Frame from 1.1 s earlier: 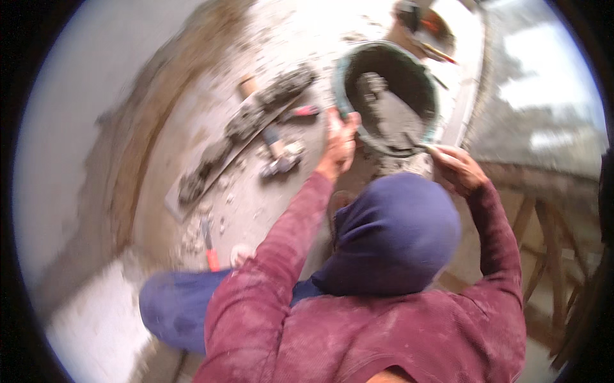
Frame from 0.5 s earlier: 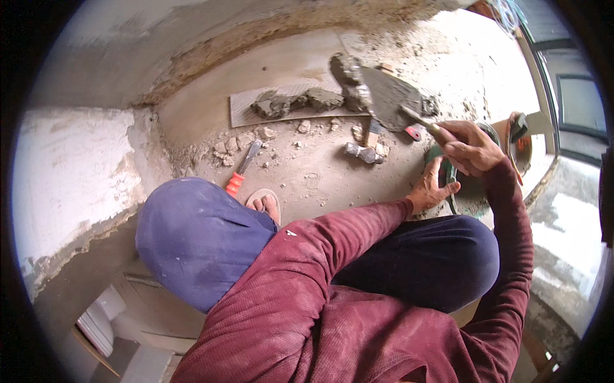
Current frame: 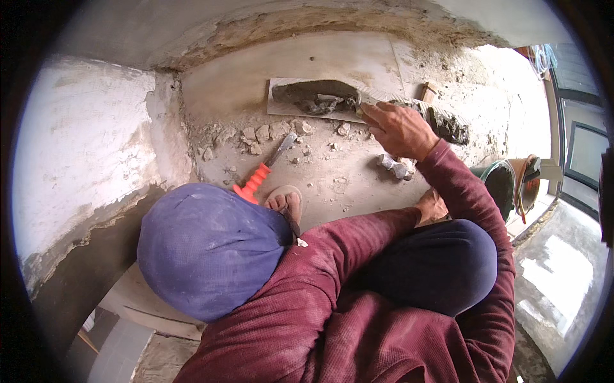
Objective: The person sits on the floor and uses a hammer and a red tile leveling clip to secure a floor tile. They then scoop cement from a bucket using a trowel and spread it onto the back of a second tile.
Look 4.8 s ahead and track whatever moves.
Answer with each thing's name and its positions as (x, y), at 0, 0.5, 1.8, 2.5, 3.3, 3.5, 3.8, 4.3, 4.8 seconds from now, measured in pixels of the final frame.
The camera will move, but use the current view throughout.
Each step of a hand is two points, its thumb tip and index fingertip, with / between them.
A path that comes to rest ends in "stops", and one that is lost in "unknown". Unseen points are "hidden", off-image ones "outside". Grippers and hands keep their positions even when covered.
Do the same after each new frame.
green plastic bucket: (489, 187) (488, 185) (491, 206) (489, 206) (497, 213) (496, 213) (498, 218) (495, 217) (498, 223)
metal trowel: (336, 94) (341, 93) (491, 203) (488, 200) (475, 228) (484, 219) (471, 230) stops
left hand: (443, 227)/(442, 210) (450, 204)/(458, 197) (502, 167)/(488, 168) (506, 167)/(499, 168) (512, 183)/(498, 181) (511, 185)/(496, 182) (511, 191)/(497, 189) (509, 189)/(494, 187) (512, 199)/(496, 195)
right hand: (376, 126)/(367, 106) (389, 133)/(376, 109) (478, 237)/(488, 220) (470, 233)/(484, 217) (462, 259)/(474, 245) (467, 249)/(477, 236) (459, 264)/(469, 248) stops

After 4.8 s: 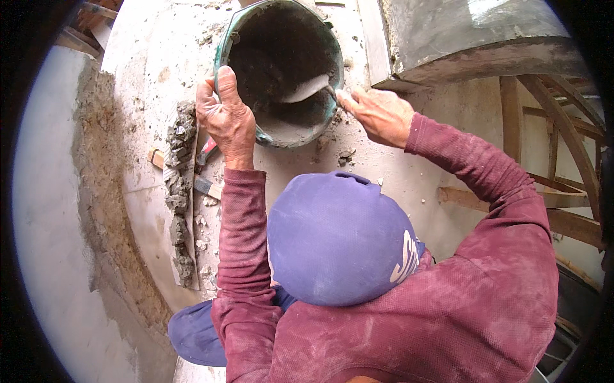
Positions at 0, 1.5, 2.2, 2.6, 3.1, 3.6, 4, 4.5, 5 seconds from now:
green plastic bucket: (279, 73) (274, 89) (278, 90) (284, 89) (284, 92) (257, 91) (257, 77) (254, 87) (259, 37)
metal trowel: (314, 87) (317, 83) (318, 90) (318, 94) (313, 111) (269, 123) (275, 100) (164, 207) (167, 237)
left hand: (225, 68)/(230, 90) (221, 101)/(228, 109) (235, 98)/(238, 112) (258, 101)/(256, 116) (241, 108)/(243, 124) (197, 122)/(208, 130) (203, 119)/(211, 115) (243, 112)/(226, 111) (309, 104)/(302, 100)
right hand: (364, 114)/(339, 90) (347, 118)/(349, 107) (352, 127)/(348, 113) (350, 132)/(349, 116) (346, 147)/(342, 132) (319, 135)/(325, 127) (349, 104)/(325, 104) (194, 196)/(205, 177) (190, 215)/(175, 221)

